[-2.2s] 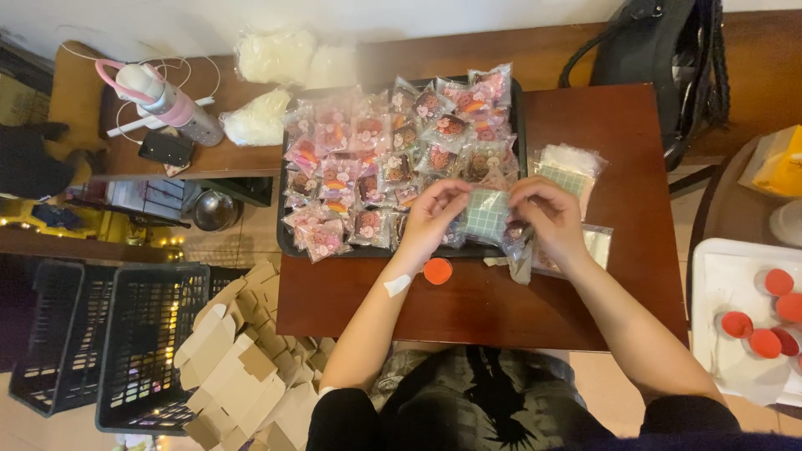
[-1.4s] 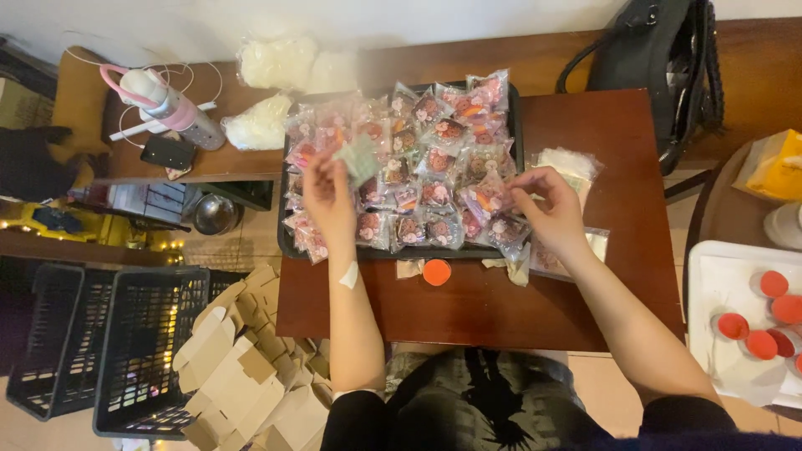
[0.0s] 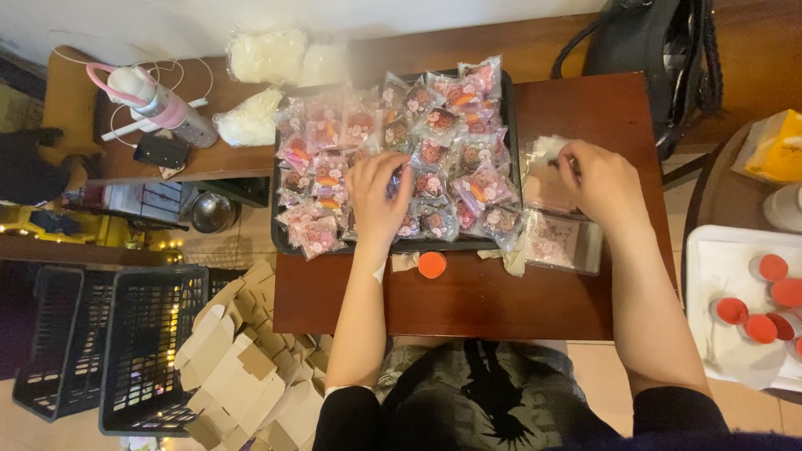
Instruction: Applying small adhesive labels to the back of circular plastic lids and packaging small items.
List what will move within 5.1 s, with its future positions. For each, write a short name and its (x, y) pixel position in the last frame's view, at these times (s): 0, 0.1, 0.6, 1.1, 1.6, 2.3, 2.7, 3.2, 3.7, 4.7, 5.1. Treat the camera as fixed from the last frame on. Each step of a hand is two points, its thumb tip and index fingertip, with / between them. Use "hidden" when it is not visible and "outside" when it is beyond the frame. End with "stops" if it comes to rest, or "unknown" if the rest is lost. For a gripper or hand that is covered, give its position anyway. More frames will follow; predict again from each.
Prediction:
green checked pouch: (545, 169) (548, 165) (564, 151) (635, 138) (463, 193) (446, 191) (452, 203) (458, 209) (469, 213) stops
red tealight candle: (431, 264) (431, 264) (431, 264) (431, 264) (431, 264) (434, 264) (509, 179) (497, 187) (501, 197) (481, 197) (474, 197)
left hand: (408, 168)/(405, 159) (421, 168)/(420, 159) (541, 190)/(536, 190) (544, 190)/(541, 188) (457, 170)/(472, 161) (440, 184)/(436, 173) (450, 194)/(451, 178) (460, 204)/(461, 187) (482, 225)/(478, 195) (477, 216)/(471, 185) (476, 215)/(471, 185)
right hand: (557, 164)/(561, 162) (569, 151)/(575, 150) (582, 143)/(587, 139) (649, 138)/(651, 136) (468, 210)/(474, 199) (439, 283)/(424, 254) (499, 195)/(522, 159) (495, 200)/(501, 171) (488, 209)/(510, 182) (488, 207)/(497, 190) (490, 206)/(489, 193)

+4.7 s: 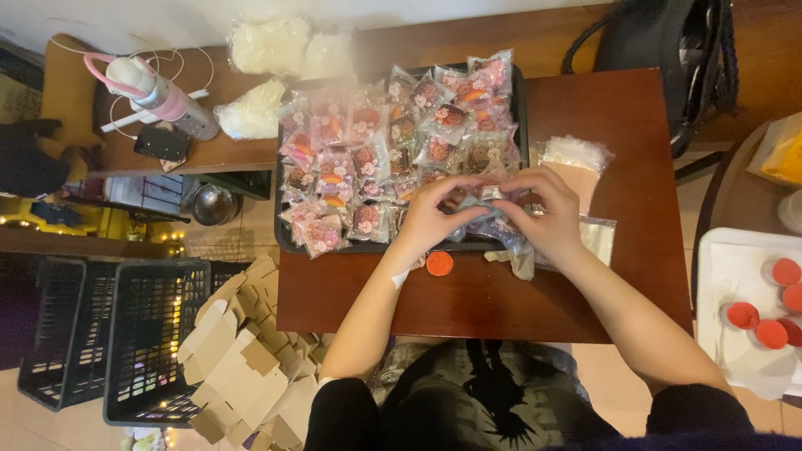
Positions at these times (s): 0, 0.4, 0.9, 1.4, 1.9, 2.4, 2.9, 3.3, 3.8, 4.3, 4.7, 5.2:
green checked pouch: (476, 207) (475, 208) (475, 206) (479, 215) (484, 213) (485, 207) (484, 201) (487, 204) (489, 209) (489, 206) (487, 204) (417, 170)
left hand: (485, 214)/(479, 181) (484, 213)/(479, 182) (478, 208)/(475, 181) (478, 204)/(485, 185) (477, 198)/(484, 185) (476, 195)/(477, 179) (467, 190)/(466, 170) (465, 190)/(471, 177) (462, 193)/(477, 184) (471, 194)/(479, 181) (468, 193)/(468, 165) (418, 165)/(418, 159)
right hand: (496, 205)/(506, 188) (499, 203)/(498, 190) (501, 204)/(502, 190) (494, 220)/(492, 194) (496, 203)/(506, 174) (501, 200)/(506, 179) (506, 191)/(505, 177) (509, 193)/(508, 183) (509, 190)/(511, 188) (512, 187)/(510, 185) (505, 193)/(515, 172) (500, 193)/(501, 187)

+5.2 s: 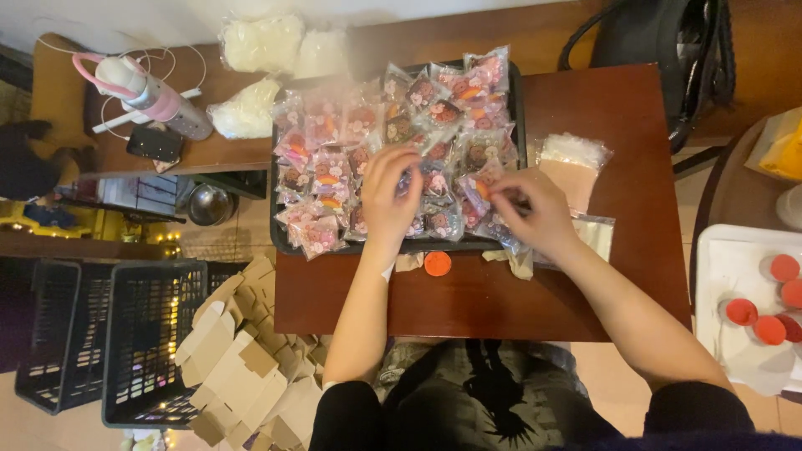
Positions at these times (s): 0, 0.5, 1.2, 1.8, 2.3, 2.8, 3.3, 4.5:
green checked pouch: (414, 169) (418, 144) stops
pale pink pouch: (571, 175) (571, 175) (571, 175) (582, 170) (622, 137) (657, 119) (508, 201) (455, 199)
left hand: (414, 164)/(414, 158) (434, 169)/(429, 158) (491, 196)/(493, 186) (548, 192)/(547, 183) (547, 186)/(555, 178) (554, 184)/(553, 179) (481, 178)/(489, 161) (448, 179)/(435, 151)
right hand: (498, 191)/(499, 185) (535, 189)/(548, 169) (542, 195)/(548, 178) (568, 158)/(573, 147) (611, 121)/(616, 116) (654, 109)/(658, 108) (477, 213)/(481, 200) (452, 289)/(436, 262)

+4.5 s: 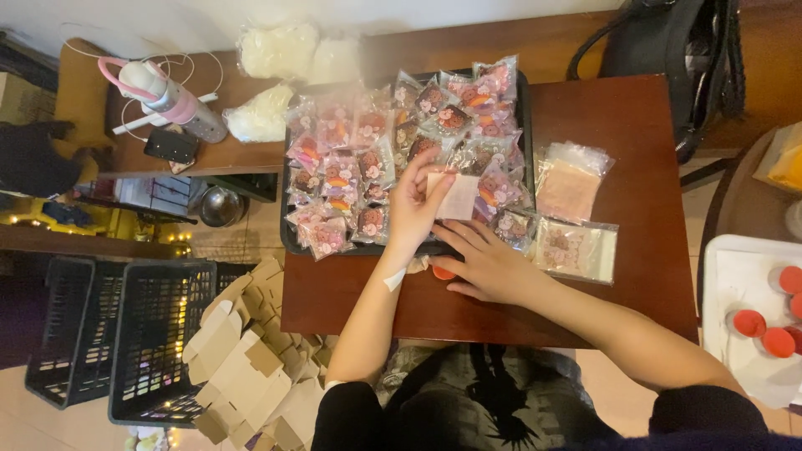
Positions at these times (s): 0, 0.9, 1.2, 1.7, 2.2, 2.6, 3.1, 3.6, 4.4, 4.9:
red tealight candle: (444, 269) (499, 204) (492, 204) (484, 200) hidden hidden hidden hidden hidden hidden
pale pink pouch: (454, 195) (474, 214) (473, 214) (471, 212) (474, 207) (483, 206) (487, 207) (490, 214) (490, 208) (491, 202)
left hand: (449, 181)/(438, 153) (480, 219)/(480, 179) (477, 220)/(478, 181) (477, 212)/(476, 176) (473, 203)/(472, 177) (475, 200)/(477, 176) (466, 197)/(471, 186) (466, 198)/(475, 194) (471, 201)/(474, 181) (475, 204)/(477, 182)
right hand: (451, 288)/(436, 261) (492, 226)/(502, 190) (492, 222)/(497, 190) (490, 213)/(488, 186) (497, 207)/(512, 182) (505, 197)/(507, 190) (510, 194)/(511, 188) (514, 198)/(514, 195) (506, 200)/(511, 182) (507, 198)/(514, 176)

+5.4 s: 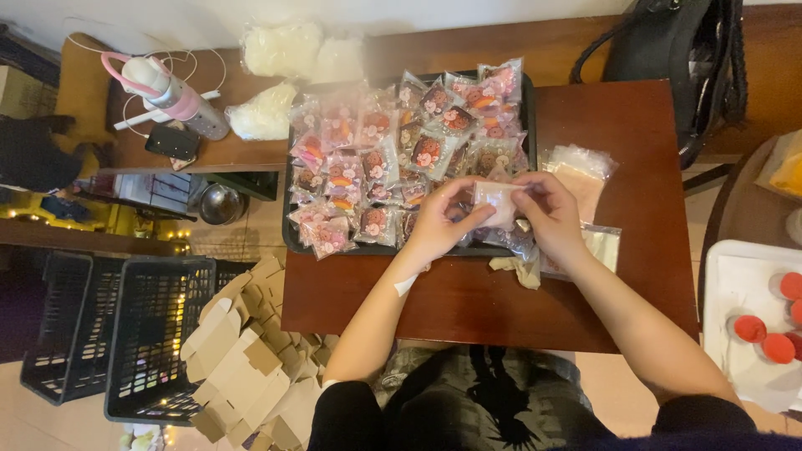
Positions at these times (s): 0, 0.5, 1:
pale pink pouch: (496, 204) (492, 182) (485, 162)
right hand: (516, 196)/(514, 183) (534, 183)/(530, 170) (533, 180)/(526, 170)

